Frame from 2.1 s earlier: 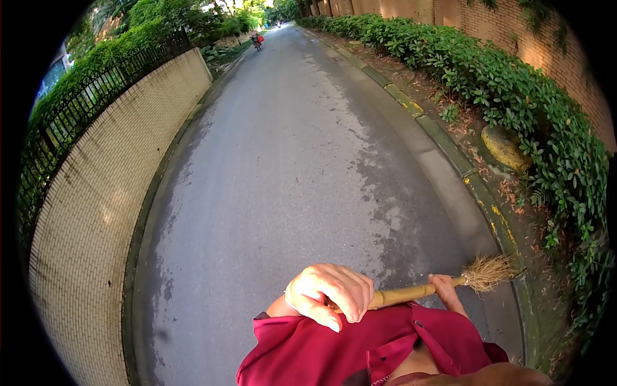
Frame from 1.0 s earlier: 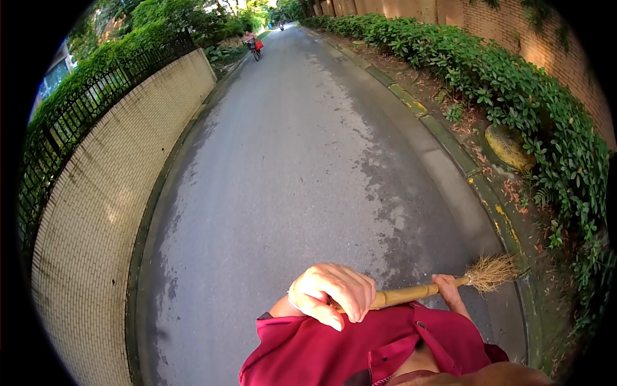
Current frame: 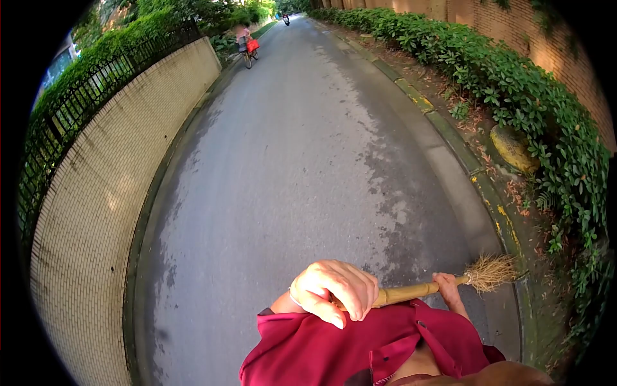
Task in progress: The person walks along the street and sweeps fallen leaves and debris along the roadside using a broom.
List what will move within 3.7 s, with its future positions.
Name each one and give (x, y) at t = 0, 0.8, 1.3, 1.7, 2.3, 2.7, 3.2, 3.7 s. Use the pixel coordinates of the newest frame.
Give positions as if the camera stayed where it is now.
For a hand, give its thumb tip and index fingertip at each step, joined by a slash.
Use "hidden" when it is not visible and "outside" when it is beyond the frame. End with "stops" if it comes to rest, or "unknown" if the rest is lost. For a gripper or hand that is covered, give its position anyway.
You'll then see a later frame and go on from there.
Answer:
left hand: (339, 328)/(355, 318) (341, 320)/(355, 310) (341, 325)/(354, 316) (337, 334)/(354, 324) (339, 336)/(356, 326) (341, 331)/(357, 323) (336, 322)/(352, 316) (338, 309)/(347, 303)

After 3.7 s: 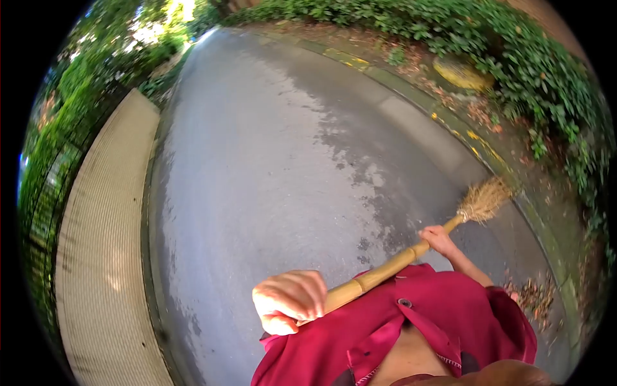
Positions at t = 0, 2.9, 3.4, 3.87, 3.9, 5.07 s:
bamboo-handled twig broom: (419, 249) outside outside outside outside hidden
pile of fallen leaves: (535, 297) hidden (557, 361) stops
left hand: (290, 329)/(301, 318) outside outside unknown
right hand: (422, 233)/(427, 240) outside/(460, 384) outside outside outside unknown

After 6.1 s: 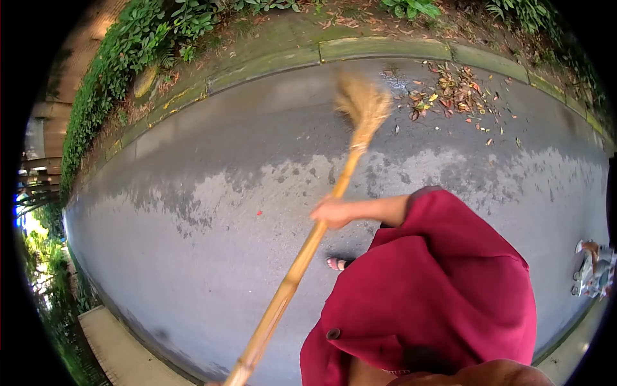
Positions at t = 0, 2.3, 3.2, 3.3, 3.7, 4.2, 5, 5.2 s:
bamboo-handled twig broom: (322, 226) (518, 212) (555, 165) (559, 159) (575, 169) (583, 203) (596, 235) (597, 240)
pile of fallen leaves: (453, 94) (567, 135) (568, 126) (568, 126) (575, 128) (535, 117) stops
left hand: outside (479, 371)/(479, 365) unknown
right hand: (326, 223)/(323, 221) (495, 211)/(492, 209) unknown

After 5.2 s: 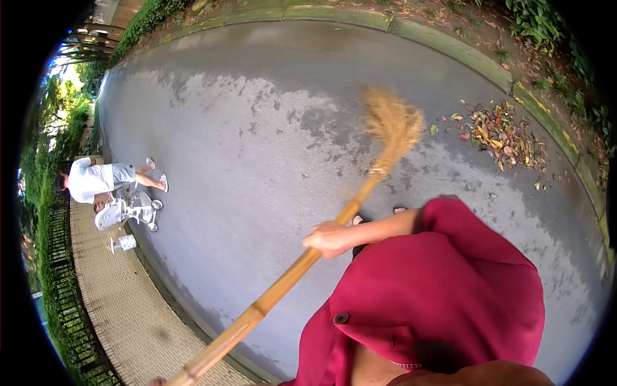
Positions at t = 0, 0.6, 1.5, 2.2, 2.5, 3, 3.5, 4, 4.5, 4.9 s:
bamboo-handled twig broom: (339, 222) (445, 267) (531, 249) (463, 378) (473, 362) (514, 317) (559, 282) (562, 285) (558, 302) (555, 315)
pile of fallen leaves: (503, 136) (540, 303) (589, 260) (582, 300) (582, 300) (577, 287) (590, 243) (592, 249) (589, 250) (592, 266)
left hand: (152, 385)/(157, 380) (307, 317)/(318, 316) (463, 292)/(465, 295) unknown
right hand: (338, 246)/(333, 246) (466, 238)/(462, 232) (529, 233)/(526, 227) (446, 344)/(440, 350) (461, 320)/(458, 321) (516, 274)/(513, 270) (538, 249)/(538, 248) (551, 272)/(550, 270) unknown

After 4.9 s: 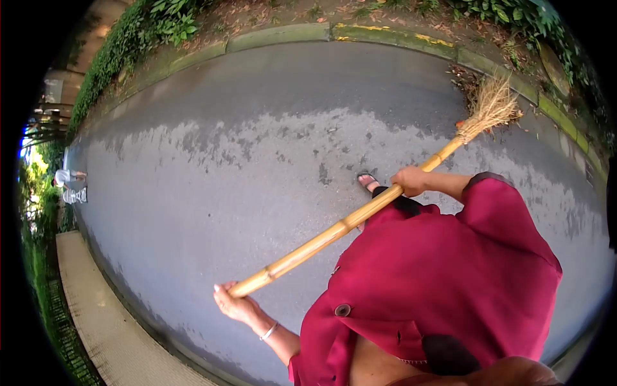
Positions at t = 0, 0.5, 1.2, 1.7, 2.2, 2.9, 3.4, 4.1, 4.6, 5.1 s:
bamboo-handled twig broom: (393, 192) (434, 121) (497, 179) (397, 287) (485, 245) (560, 276) (558, 231) (576, 201) (592, 197) hidden
pile of fallen leaves: (480, 99) (548, 143) (548, 143) (548, 143) (548, 143) (548, 143) (583, 183) (595, 171) (601, 174) (595, 182)
left hand: (214, 288)/(228, 291) outside/(318, 383) (403, 342)/(412, 333) outside (418, 380)/(424, 374) unknown
right hand: (403, 189)/(399, 188) (414, 154)/(412, 152) (482, 179)/(478, 177) (374, 278)/(371, 283) (471, 215)/(465, 209) (519, 261)/(517, 255) (546, 216)/(543, 210) (550, 198)/(550, 197) (578, 198)/(577, 196) unknown

